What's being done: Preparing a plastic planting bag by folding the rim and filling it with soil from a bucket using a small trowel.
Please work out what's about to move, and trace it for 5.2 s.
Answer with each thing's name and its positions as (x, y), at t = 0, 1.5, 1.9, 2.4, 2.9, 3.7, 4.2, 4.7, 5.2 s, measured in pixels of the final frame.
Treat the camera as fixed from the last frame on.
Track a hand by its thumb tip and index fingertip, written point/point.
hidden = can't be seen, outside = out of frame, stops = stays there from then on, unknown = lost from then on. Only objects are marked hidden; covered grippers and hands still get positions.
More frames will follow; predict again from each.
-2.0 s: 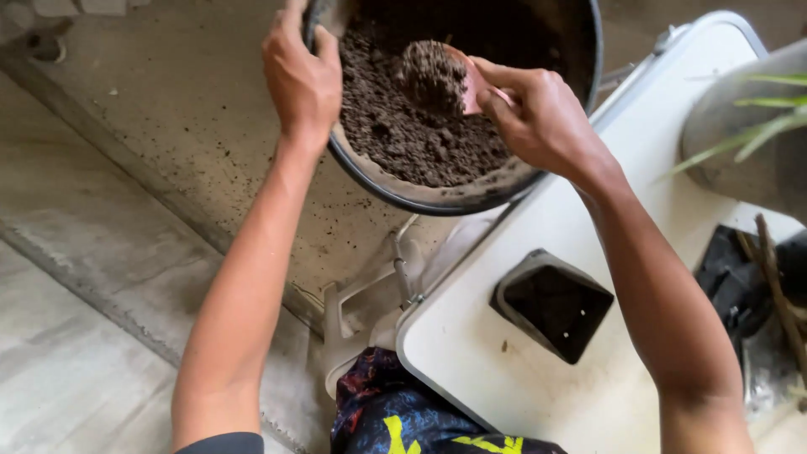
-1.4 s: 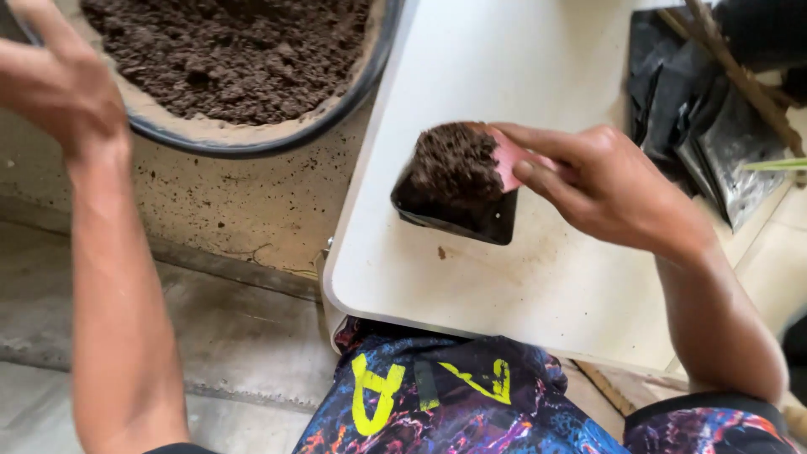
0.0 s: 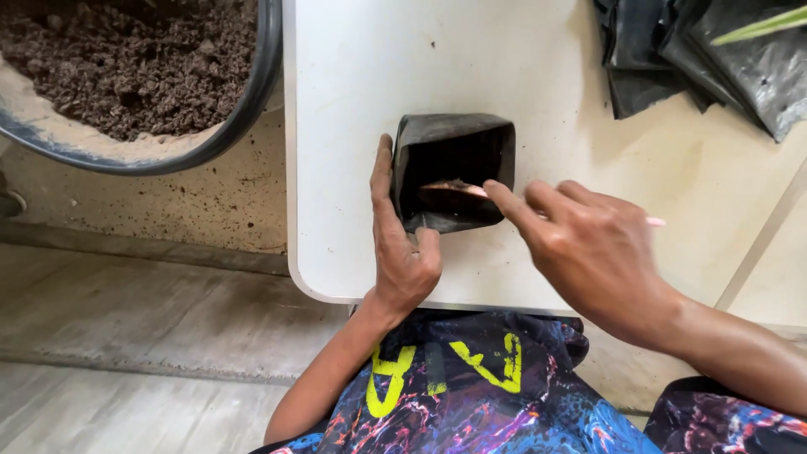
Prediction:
pink plastic scoop: (479, 190) (494, 168) (495, 179) (546, 124) outside (128, 9) outside outside outside
left hand: (420, 224)/(384, 150) (444, 224)/(390, 162) (440, 219)/(390, 160) (321, 202)/(218, 122) outside outside outside outside outside
right hand: (542, 211)/(494, 181) (518, 187)/(503, 163) (535, 197)/(513, 172) (564, 149)/(554, 88) outside (136, 5)/outside outside outside outside

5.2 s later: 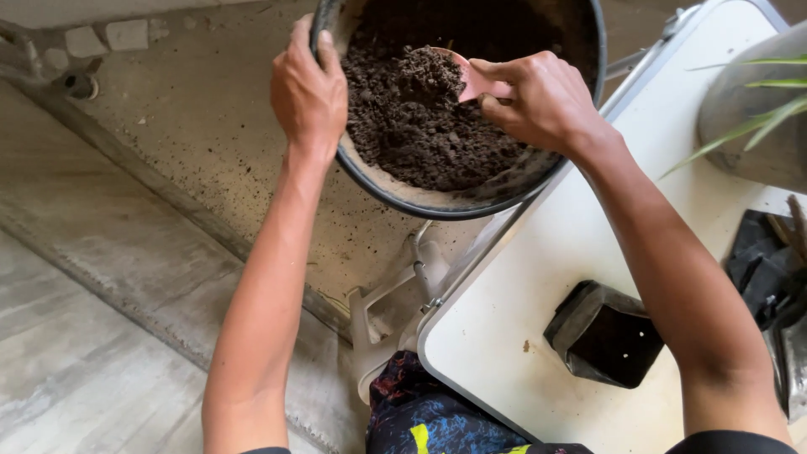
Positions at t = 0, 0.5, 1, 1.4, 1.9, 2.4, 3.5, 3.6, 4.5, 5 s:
pink plastic scoop: (469, 81) (598, 180) (684, 376) (688, 352) (668, 368) (651, 359) (638, 352) (652, 354) (573, 124) (450, 20)
open black plastic planting bag: (604, 334) (604, 334) (604, 334) (598, 321) stops
left hand: (319, 31)/(315, 22) (324, 38)/(306, 24) (479, 177)/(478, 138) (538, 369)/(583, 275) (548, 355)/(587, 274) (556, 355)/(586, 272) (560, 349)/(591, 272) (564, 353)/(590, 271) (328, 8)/outside (333, 2)/(321, 1)
right hand: (500, 99)/(472, 63) (610, 208)/(605, 163) (706, 417)/(696, 362) (711, 385)/(705, 368) (685, 400)/(686, 369) (661, 389)/(663, 354) (681, 396)/(653, 345) (673, 384)/(665, 350) (608, 151)/(616, 141) (473, 34)/(471, 27)

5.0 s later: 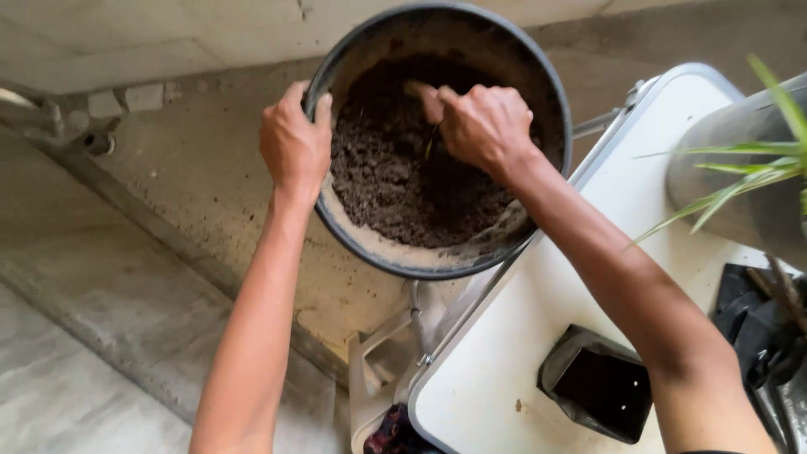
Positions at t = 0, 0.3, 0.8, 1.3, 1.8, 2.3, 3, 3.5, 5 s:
pink plastic scoop: (431, 102) (407, 117) (438, 114) (412, 97) (431, 119) (419, 116) (426, 124) (430, 129) (676, 406)
left hand: (324, 93)/(314, 91) (324, 103)/(313, 95) (320, 97)/(310, 93) (323, 95)/(311, 97) (320, 96)/(312, 98) (321, 98)/(310, 102) (323, 93)/(307, 102) (319, 95)/(311, 107) (404, 181)/(403, 150)
right hand: (452, 114)/(451, 107) (433, 128)/(424, 110) (477, 128)/(451, 114) (430, 99)/(435, 91) (465, 121)/(459, 131) (440, 109)/(444, 127) (488, 108)/(456, 89) (449, 126)/(441, 129) (694, 428)/(665, 379)

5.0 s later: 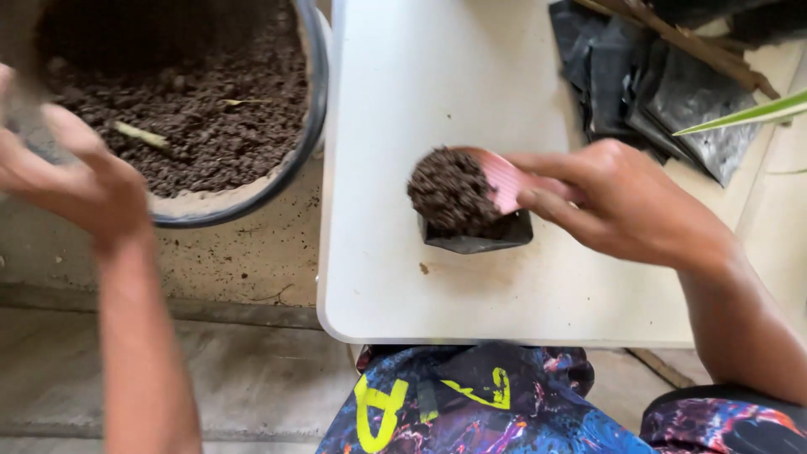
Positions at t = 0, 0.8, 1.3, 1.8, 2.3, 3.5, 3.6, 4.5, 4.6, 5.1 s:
pink plastic scoop: (502, 183) (533, 214) (513, 206) (554, 228) (564, 211) (539, 233) (538, 240) (570, 224) (567, 240) (578, 241)
open black plastic planting bag: (475, 222) (473, 201) (474, 197) (524, 210) (515, 211) (524, 220) (531, 226) (537, 228) (541, 224) (558, 201)
left hand: (49, 115)/(4, 78) (430, 211)/(460, 161) (442, 228)/(456, 151) (513, 276)/(505, 219) (528, 160)/(540, 151) (486, 216)/(478, 188) (510, 220)/(502, 172) (510, 188)/(511, 182) (516, 188)/(515, 173) (532, 153)/(539, 141)
right hand: (519, 195)/(489, 163) (554, 243)/(546, 192) (564, 233)/(523, 197) (574, 259)/(561, 225) (583, 234)/(569, 213) (579, 274)/(536, 229) (572, 279)/(534, 235) (591, 263)/(566, 213) (604, 288)/(565, 238) (607, 280)/(574, 235)

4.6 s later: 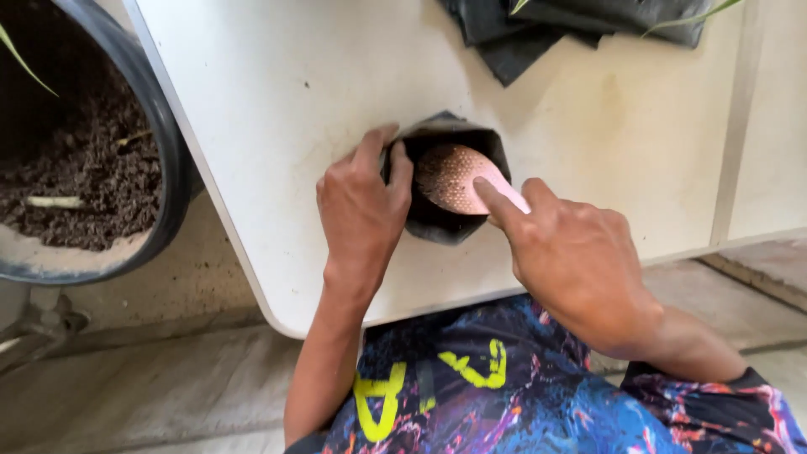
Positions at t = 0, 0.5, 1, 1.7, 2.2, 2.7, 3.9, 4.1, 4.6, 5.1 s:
pink plastic scoop: (482, 185) (499, 182) (479, 131) (497, 149) (499, 137) (525, 153) (549, 129) (453, 146) outside (35, 72)
open black plastic planting bag: (448, 177) (458, 144) (449, 132) (449, 152) (465, 147) (489, 156) (462, 177) stops
left hand: (396, 148)/(393, 130) (403, 100)/(407, 83) (414, 94)/(420, 69) (393, 137)/(395, 138) (408, 182)/(398, 199) (440, 138)/(440, 121) (155, 191)/(155, 166) outside outside outside
right hand: (534, 230)/(479, 184) (540, 219)/(496, 175) (516, 166)/(478, 129) (533, 191)/(491, 147) (539, 185)/(498, 129) (562, 204)/(524, 152) (562, 163)/(541, 122) (482, 176)/(444, 138) (62, 69)/outside (74, 60)/(29, 34)

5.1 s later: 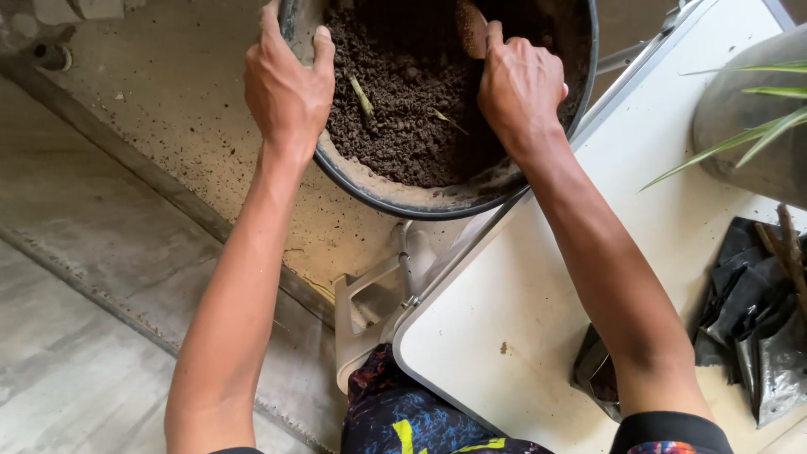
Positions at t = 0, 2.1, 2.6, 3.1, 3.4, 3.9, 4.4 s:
pink plastic scoop: (475, 34) (454, 86) (457, 66) (461, 42) (472, 58) (660, 250) (709, 411)
right hand: (513, 66)/(503, 19) (451, 74)/(480, 94) unknown

